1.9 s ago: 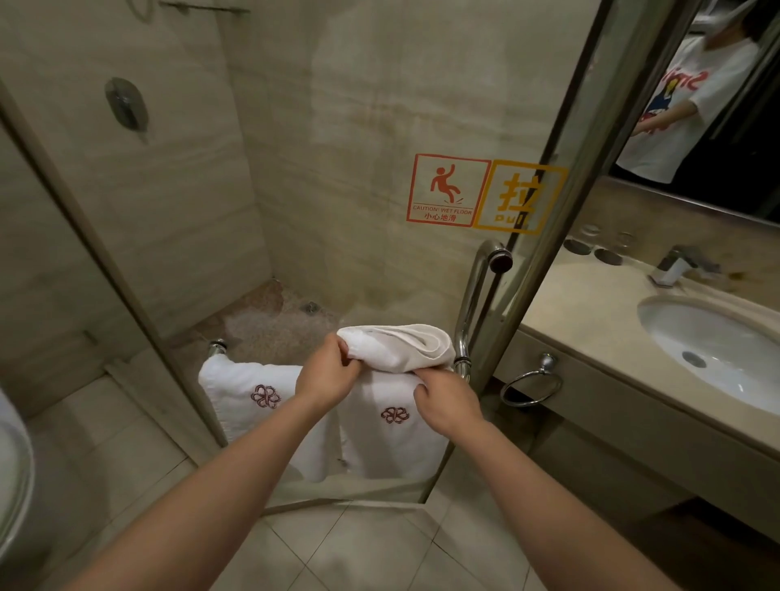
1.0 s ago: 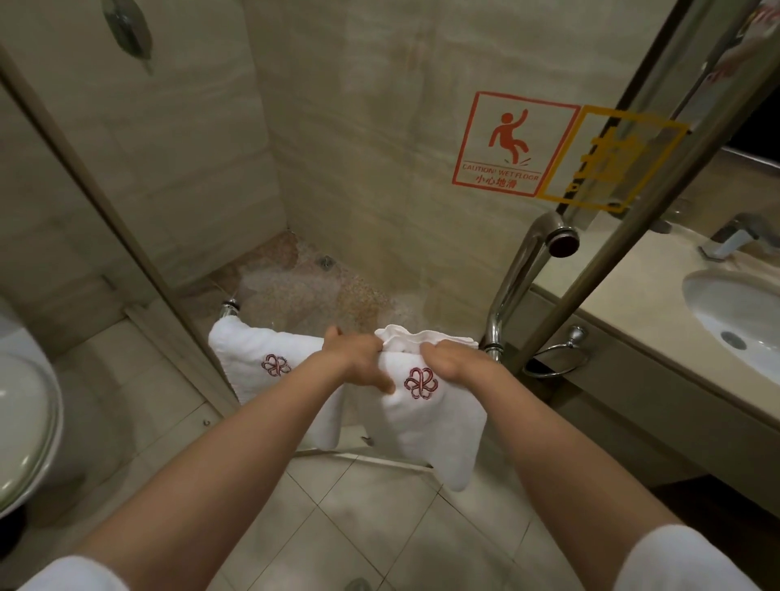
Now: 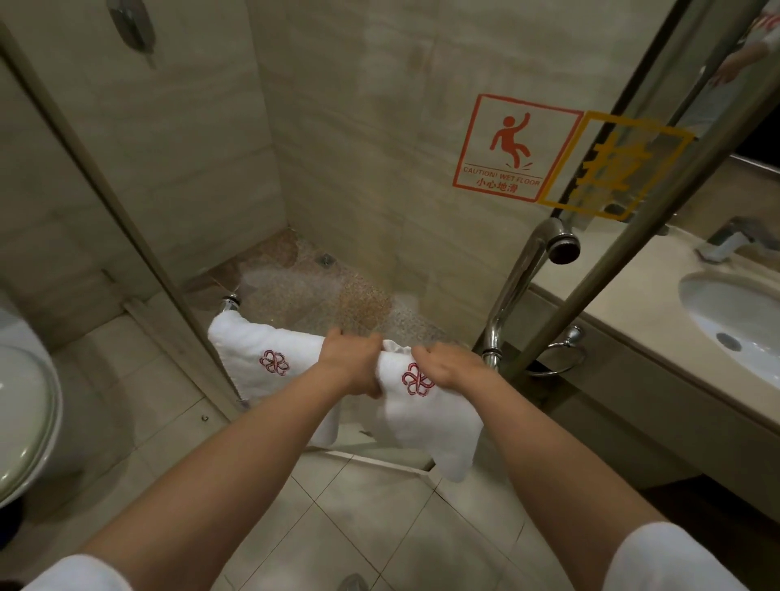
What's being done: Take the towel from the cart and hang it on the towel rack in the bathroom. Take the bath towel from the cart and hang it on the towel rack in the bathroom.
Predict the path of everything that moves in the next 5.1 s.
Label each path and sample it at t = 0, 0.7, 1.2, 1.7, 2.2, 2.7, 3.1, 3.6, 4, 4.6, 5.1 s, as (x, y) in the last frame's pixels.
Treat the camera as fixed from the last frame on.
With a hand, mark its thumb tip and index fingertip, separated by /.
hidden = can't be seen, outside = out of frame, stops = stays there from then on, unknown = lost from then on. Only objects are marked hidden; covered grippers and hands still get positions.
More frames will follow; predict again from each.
white towel with red flower emblem: (422, 405) (415, 421) (413, 425) (452, 450) (452, 450) hidden hidden hidden hidden hidden hidden
left hand: (379, 391)/(375, 349) (385, 407)/(377, 357) (376, 390)/(378, 345) (324, 355)/(323, 339) outside unknown
right hand: (416, 344)/(424, 368) (418, 406)/(410, 376) (420, 408)/(413, 354) (382, 352)/(357, 336) outside unknown

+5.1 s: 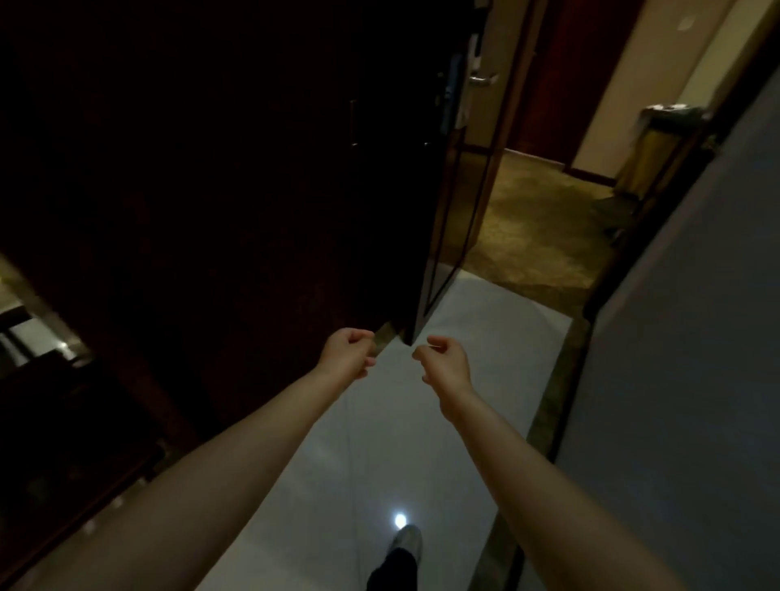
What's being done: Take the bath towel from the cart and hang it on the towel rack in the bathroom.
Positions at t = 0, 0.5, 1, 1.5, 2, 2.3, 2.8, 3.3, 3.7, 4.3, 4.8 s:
left hand: (369, 343)/(372, 335) (473, 238)/(475, 236) (534, 178)/(537, 179) (572, 151)/(574, 153) (600, 125)/(599, 129) (601, 121)/(602, 122) (618, 109)/(621, 109) (656, 99)/(659, 100) (702, 106)/(706, 107) (768, 113)/(773, 113) outside
right hand: (416, 351)/(426, 339) (512, 249)/(521, 246) (565, 189)/(572, 191) (592, 162)/(599, 165) (614, 135)/(619, 138) (617, 124)/(621, 126) (630, 114)/(636, 116) (669, 104)/(676, 106) (712, 111)/(721, 114) (777, 114)/outside outside

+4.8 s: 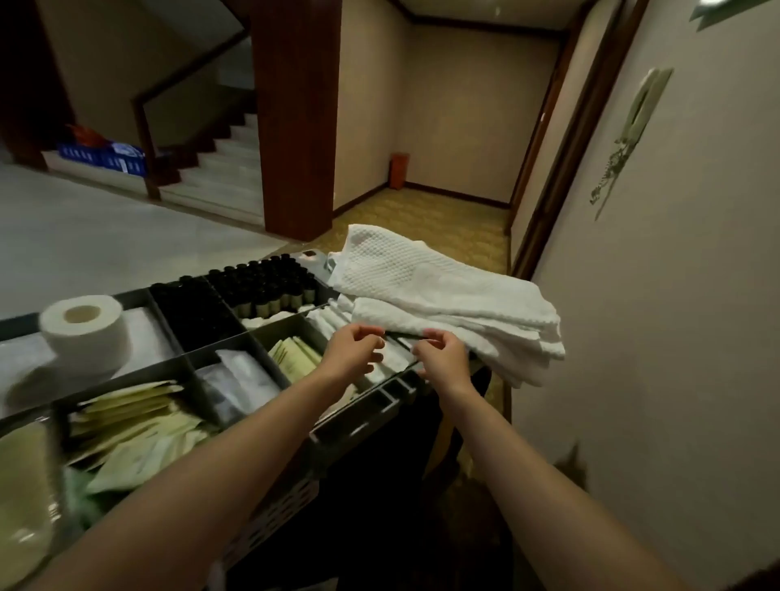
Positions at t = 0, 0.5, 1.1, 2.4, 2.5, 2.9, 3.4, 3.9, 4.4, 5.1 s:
stack of white waffle-textured towels: (445, 299) (445, 299) (452, 299) (452, 297) (454, 299) (453, 301) (453, 298) (455, 292) stops
left hand: (374, 340)/(383, 335) (371, 284)/(375, 281) (346, 266)/(338, 265) (348, 254)/(355, 265) (351, 256)/(357, 265) (356, 252)/(351, 267) (360, 269)/(359, 275) (377, 231)/(373, 223) (441, 269)/(408, 273) (438, 250)/(412, 260)
right hand: (414, 343)/(421, 332) (403, 285)/(407, 274) (372, 301)/(360, 269) (383, 270)/(374, 263) (381, 272)/(372, 266) (381, 272)/(374, 265) (369, 327)/(373, 267) (400, 267)/(412, 249) (422, 245)/(417, 253) (452, 304)/(441, 328)

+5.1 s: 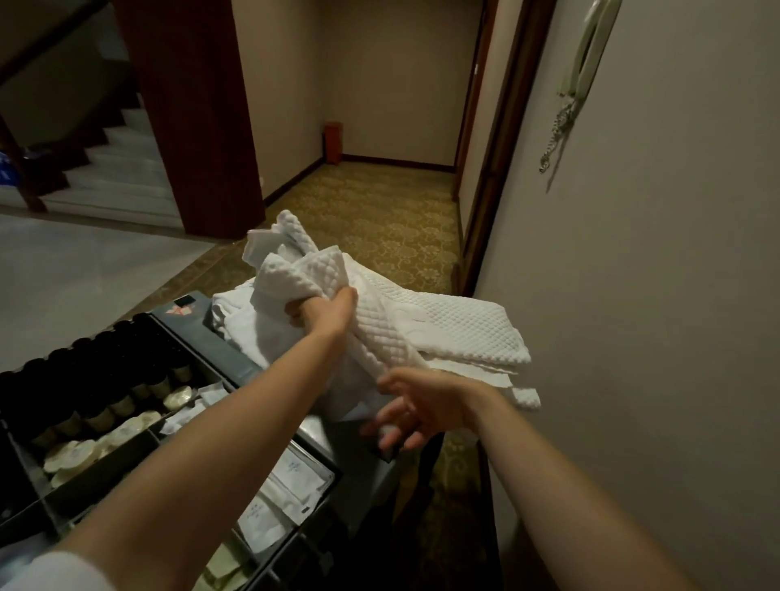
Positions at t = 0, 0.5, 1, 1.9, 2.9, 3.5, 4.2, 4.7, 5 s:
stack of white waffle-textured towels: (396, 327) (396, 323) (394, 326) (391, 329) (423, 337) (492, 527) hidden hidden hidden
left hand: (351, 290)/(320, 304) (344, 279)/(307, 301) (335, 287)/(309, 302) (337, 310)/(294, 324) (368, 306)/(345, 292) (412, 477)/(379, 437) unknown
right hand: (377, 381)/(370, 407) (449, 330)/(427, 357) (487, 333)/(465, 379) (469, 313)/(484, 365) (460, 306)/(491, 296) (542, 498)/(603, 460) unknown

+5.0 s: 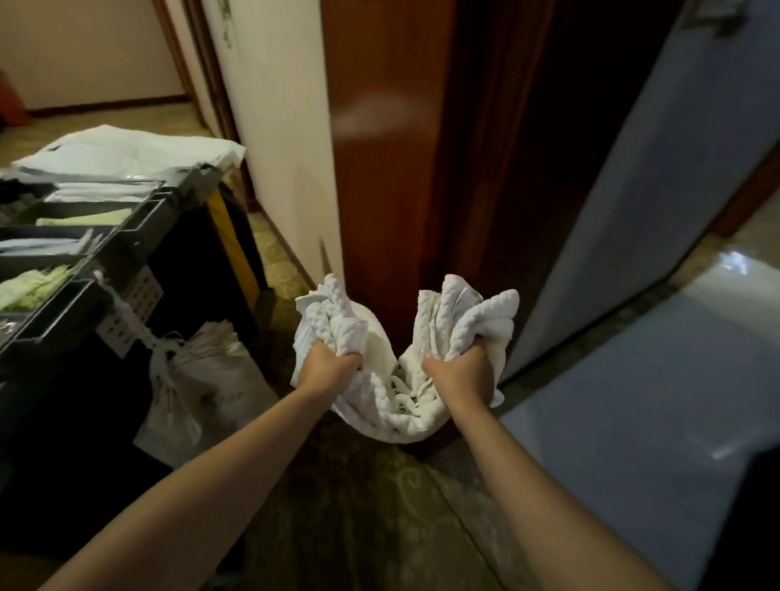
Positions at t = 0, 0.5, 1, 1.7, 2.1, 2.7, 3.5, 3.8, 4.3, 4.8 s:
stack of white waffle-textured towels: (400, 380) (547, 423) (748, 358) outside outside outside outside outside outside (740, 85)
left hand: (363, 358)/(343, 346) (501, 378)/(495, 366) (701, 317)/(685, 308) outside outside outside outside outside outside (733, 79)/(722, 80)
right hand: (428, 357)/(454, 341) (590, 407)/(646, 391) outside outside outside outside outside outside outside (743, 77)/(742, 74)

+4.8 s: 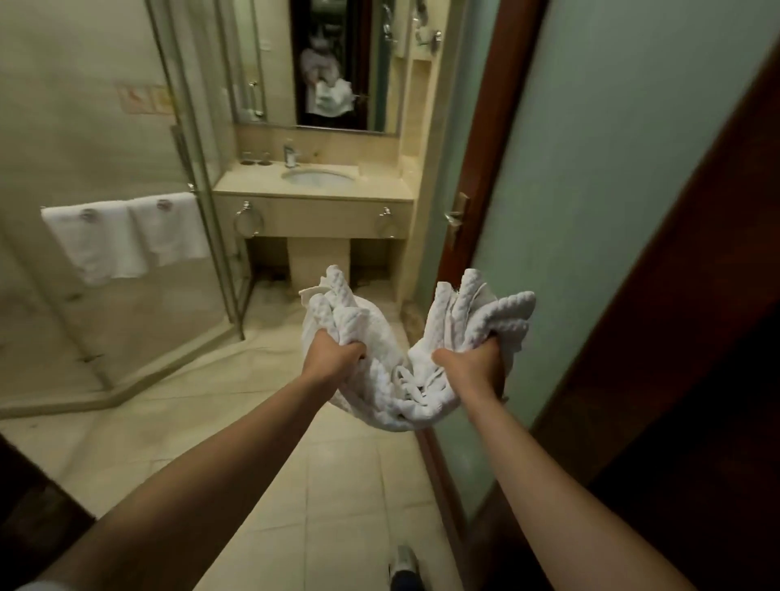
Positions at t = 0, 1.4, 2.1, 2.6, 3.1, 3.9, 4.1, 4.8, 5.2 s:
stack of white waffle-textured towels: (412, 374) (302, 156) (273, 126) (259, 131) (264, 142) (271, 153) (271, 153) (266, 161) (265, 160)
left hand: (363, 348)/(356, 334) (280, 152)/(270, 147) (254, 126)/(246, 123) (243, 133)/(237, 129) (249, 148)/(241, 144) (254, 161)/(242, 167) (249, 161)/(238, 166) (232, 179)/(233, 172) (220, 170)/(224, 166)
right hand: (437, 348)/(467, 332) (311, 148)/(322, 145) (280, 121)/(288, 118) (267, 130)/(274, 128) (274, 145)/(282, 145) (277, 155)/(276, 159) (269, 152)/(265, 153) (246, 176)/(235, 171) (238, 177)/(232, 173)

